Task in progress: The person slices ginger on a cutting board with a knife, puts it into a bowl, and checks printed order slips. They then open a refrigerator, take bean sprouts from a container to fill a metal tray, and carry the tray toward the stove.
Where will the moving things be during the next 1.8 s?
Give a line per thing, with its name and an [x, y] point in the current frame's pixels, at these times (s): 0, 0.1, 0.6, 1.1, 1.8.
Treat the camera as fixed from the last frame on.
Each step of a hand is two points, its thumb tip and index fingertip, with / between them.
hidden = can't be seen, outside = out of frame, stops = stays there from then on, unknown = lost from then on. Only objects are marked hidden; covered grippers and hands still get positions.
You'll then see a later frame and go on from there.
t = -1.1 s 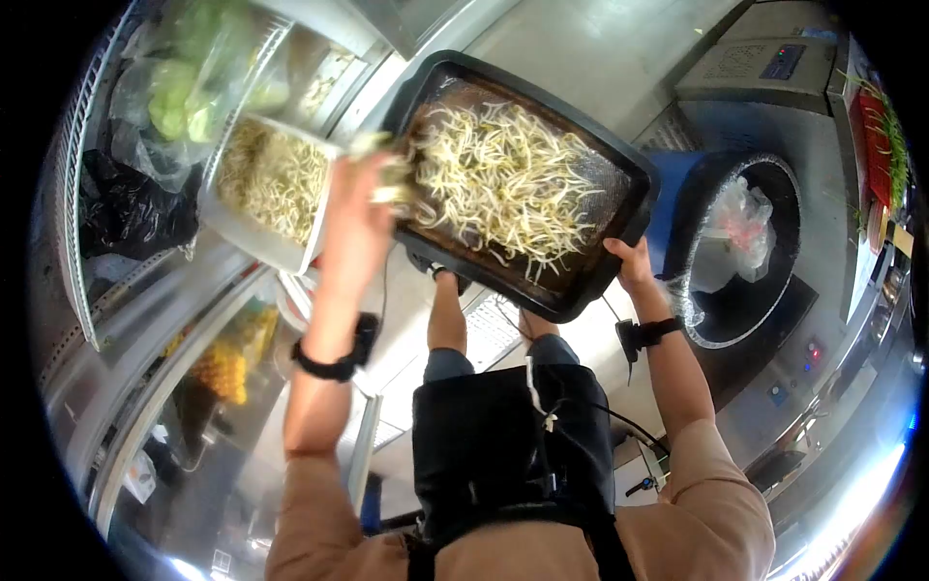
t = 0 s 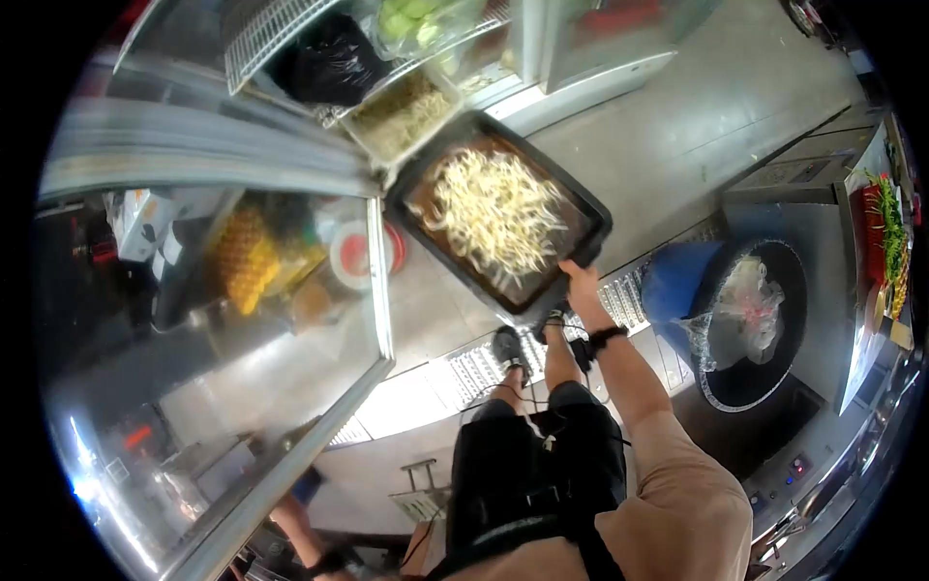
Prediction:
black metal tray: [496, 214] [480, 186] [546, 297] [574, 399] [597, 375]
white plastic container of bean sprouts: [401, 116] [387, 114] [349, 121] hidden hidden
glass refrigerator door: [232, 341] [234, 347] [254, 284] [205, 295] [102, 323]
left hand: [265, 482]/[261, 473] [274, 479]/[263, 474] [292, 382]/[286, 368] [298, 308]/[319, 307] [450, 408]/[480, 377]
right hand: [561, 263]/[565, 256] [539, 234]/[548, 236] [613, 377]/[614, 369] [594, 484]/[596, 470] [654, 499]/[654, 458]

